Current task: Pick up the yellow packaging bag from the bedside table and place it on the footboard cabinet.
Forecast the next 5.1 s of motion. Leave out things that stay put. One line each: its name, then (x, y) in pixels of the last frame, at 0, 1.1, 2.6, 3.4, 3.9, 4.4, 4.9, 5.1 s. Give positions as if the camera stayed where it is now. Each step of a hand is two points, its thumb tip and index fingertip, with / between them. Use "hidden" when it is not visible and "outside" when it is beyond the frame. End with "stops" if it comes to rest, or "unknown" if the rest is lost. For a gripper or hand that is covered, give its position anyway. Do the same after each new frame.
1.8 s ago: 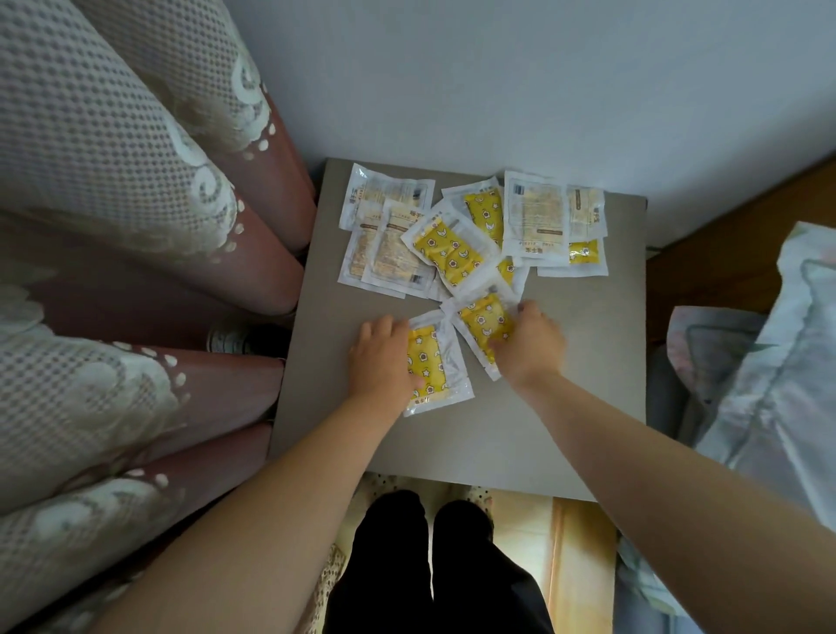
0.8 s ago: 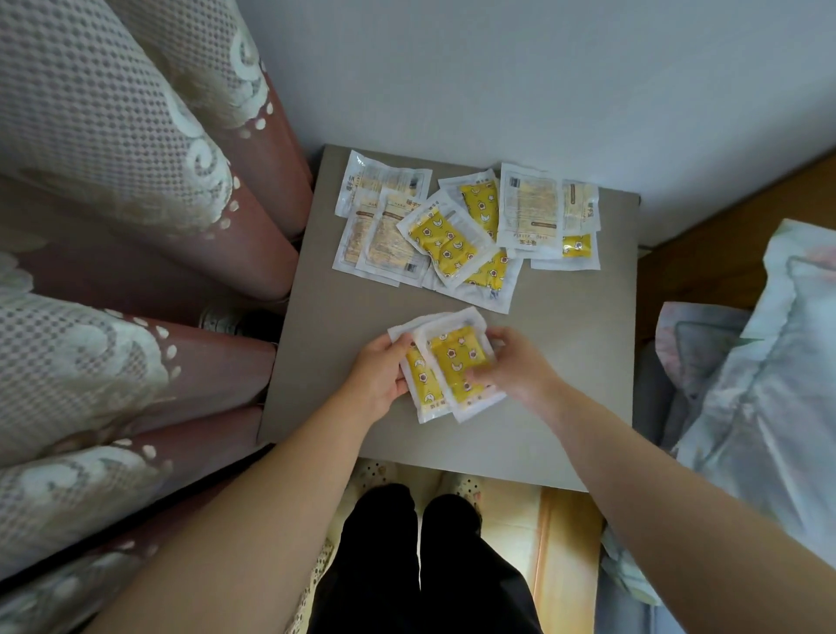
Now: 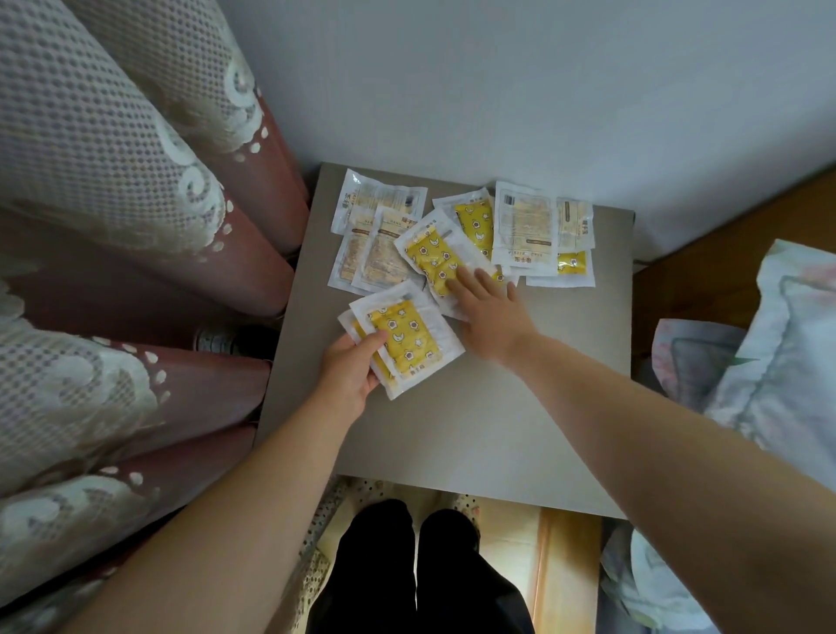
yellow packet with white border: (374, 359) (389, 384) (450, 542) outside hidden hidden hidden hidden
yellow packet with white border: (405, 336) (422, 363) (498, 565) outside hidden hidden hidden hidden
yellow patterned packets: (441, 259) (522, 336) (590, 603) outside hidden hidden hidden hidden
left hand: (388, 334)/(387, 323) (404, 361)/(406, 351) (497, 555)/(502, 530) outside unknown
right hand: (456, 316)/(450, 272) (518, 341)/(539, 319) (586, 609)/(570, 585) outside unknown

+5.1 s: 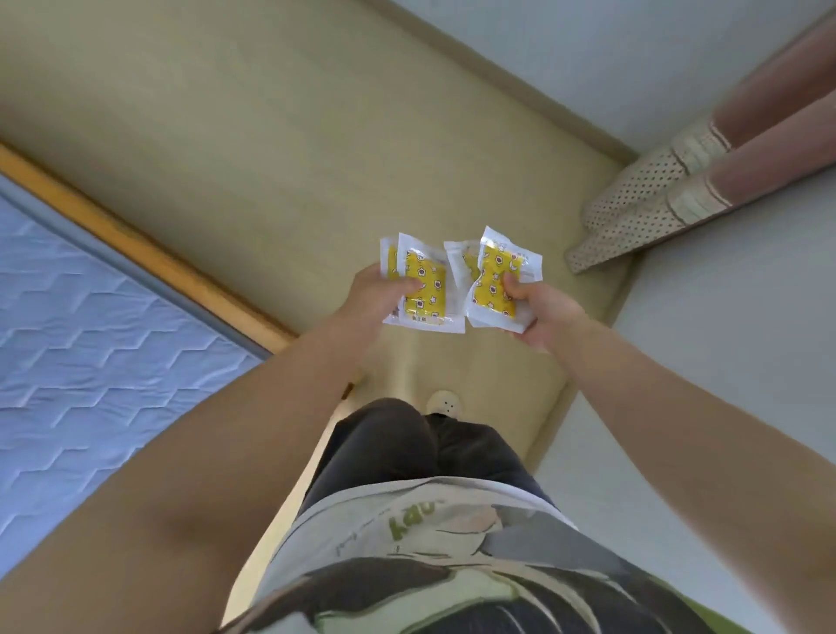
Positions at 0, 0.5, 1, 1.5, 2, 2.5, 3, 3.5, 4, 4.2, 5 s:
yellow packet with white border: (391, 261) (273, 53) outside outside outside outside outside outside outside outside outside
yellow packet with white border: (426, 285) (309, 64) outside outside outside outside outside outside outside outside outside
yellow patterned packets: (499, 281) (364, 57) outside outside outside outside outside outside outside outside outside
left hand: (421, 287)/(419, 274) (310, 65)/(303, 60) outside outside outside outside outside outside outside outside outside
right hand: (495, 278)/(495, 278) (355, 51)/(354, 64) outside outside outside outside outside outside outside outside outside

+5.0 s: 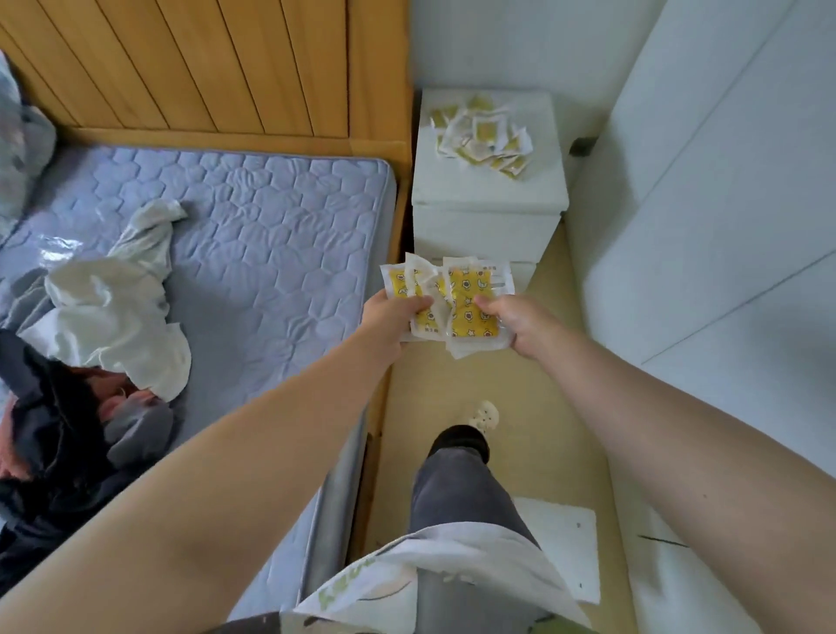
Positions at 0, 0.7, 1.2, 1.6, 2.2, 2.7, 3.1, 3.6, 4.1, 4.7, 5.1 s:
yellow packet with white border: (396, 282) (453, 106) (465, 111) hidden hidden hidden hidden hidden hidden hidden hidden
yellow packet with white border: (423, 299) (471, 117) (477, 118) (474, 124) (468, 72) hidden hidden hidden hidden hidden hidden
yellow patterned packets: (474, 303) (509, 120) (506, 109) (502, 116) (486, 72) hidden hidden hidden hidden hidden hidden
left hand: (431, 303)/(420, 291) (475, 113)/(467, 115) (478, 114)/(458, 108) (477, 133)/(464, 113) (472, 85)/(455, 60) (363, 37)/outside (92, 76)/outside unknown
right hand: (463, 298)/(471, 303) (505, 115)/(509, 127) (504, 110)/(511, 114) (502, 119)/(518, 118) (496, 73)/(498, 62) (373, 9)/outside (128, 57)/(58, 1) outside unknown

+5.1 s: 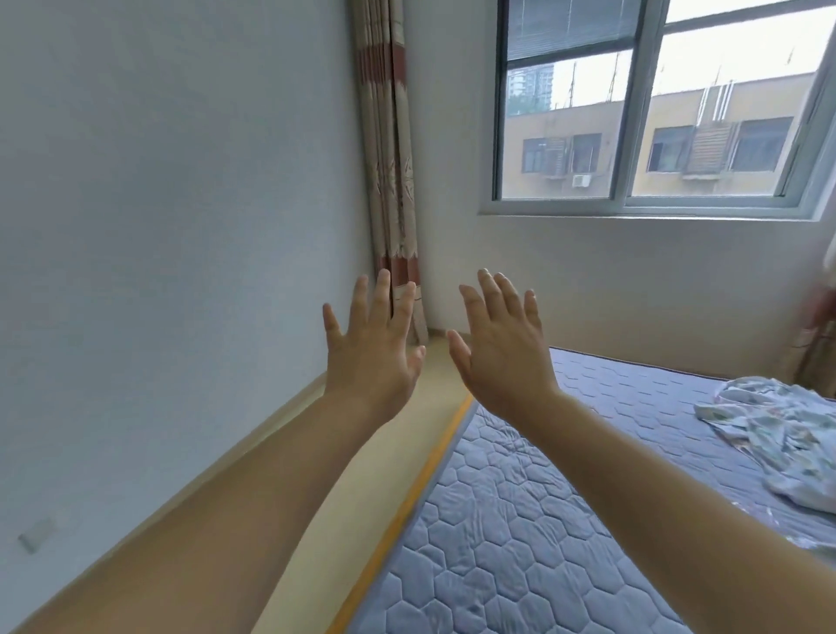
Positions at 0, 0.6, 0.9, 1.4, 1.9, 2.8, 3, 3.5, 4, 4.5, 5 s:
left hand: (423, 333)/(407, 272) (241, 287)/(234, 246) (198, 271)/(195, 236) (266, 255)/(262, 224) (356, 223)/(355, 201) (469, 196)/(470, 180) (493, 193)/(497, 178) (560, 191)/(567, 177) (640, 200)/(651, 187) (755, 214)/(772, 198) outside
right hand: (449, 329)/(467, 288) (261, 285)/(283, 259) (214, 271)/(239, 254) (276, 255)/(291, 237) (362, 220)/(372, 208) (473, 196)/(483, 189) (496, 192)/(508, 188) (563, 188)/(575, 184) (646, 202)/(658, 196) (761, 212)/(780, 205) outside

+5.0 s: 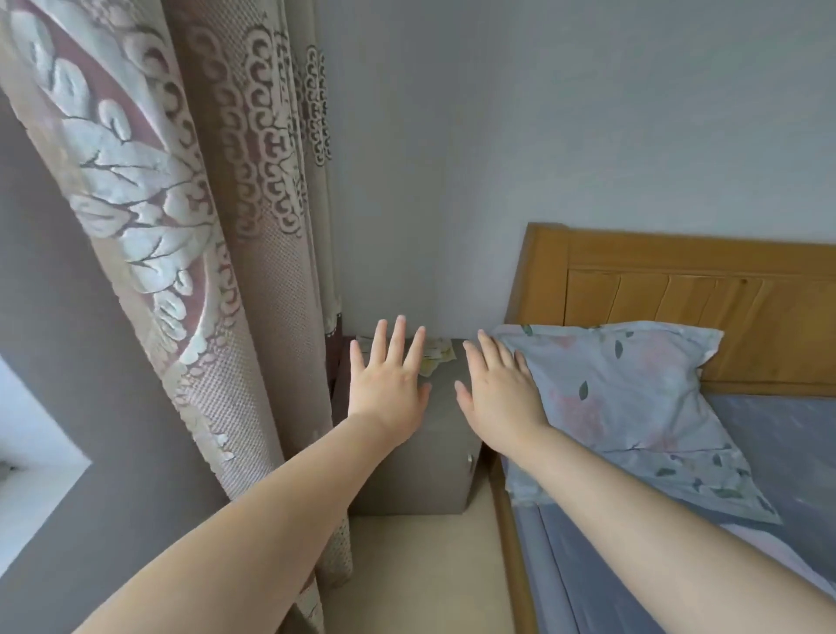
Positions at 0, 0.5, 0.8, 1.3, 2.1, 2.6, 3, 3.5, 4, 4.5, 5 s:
beige printed packets: hidden hidden (381, 327) (379, 358) (383, 367) (382, 374) (383, 377) (386, 381) (393, 382) (403, 370) (428, 439)
yellow packet with beige printed back: hidden (426, 344) (426, 344) (424, 341) (426, 338) (422, 381) (421, 385) (422, 382) (428, 381) (430, 384) (455, 463)
yellow packet with white border: hidden (417, 363) (417, 363) (417, 363) (417, 363) (417, 363) (408, 368) (414, 362) (416, 366) (422, 362) (447, 437)
left hand: (432, 374)/(422, 317) (414, 313)/(405, 290) (402, 335)/(393, 316) (382, 363)/(374, 349) (383, 374)/(378, 359) (378, 382)/(379, 364) (384, 377)/(368, 357) (385, 379)/(377, 373) (391, 379)/(387, 374) (409, 373)/(407, 368) (431, 446)/(432, 442)
right hand: (457, 374)/(467, 334) (434, 330)/(442, 316) (421, 331)/(427, 320) (417, 347)/(426, 340) (432, 336)/(431, 336) (426, 372)/(426, 373) (416, 378)/(425, 367) (417, 375)/(421, 371) (425, 374)/(423, 375) (426, 374)/(427, 379) (457, 450)/(457, 456)

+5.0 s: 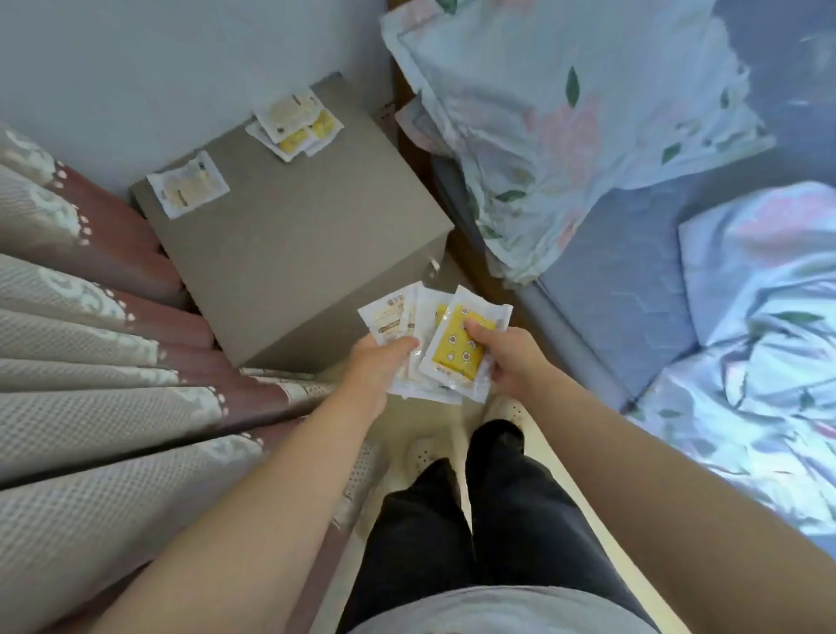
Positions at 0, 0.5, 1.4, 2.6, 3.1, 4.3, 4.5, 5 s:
beige printed packets: (404, 332) (635, 489) outside outside outside outside outside outside
yellow packet with beige printed back: (464, 344) (687, 535) outside outside outside outside outside outside
yellow packet with white border: (435, 318) outside outside hidden hidden hidden hidden hidden
left hand: (417, 342)/(412, 330) (650, 521)/(649, 502) outside outside outside outside outside outside
right hand: (460, 327)/(461, 332) (694, 517)/(696, 522) outside outside outside outside outside outside

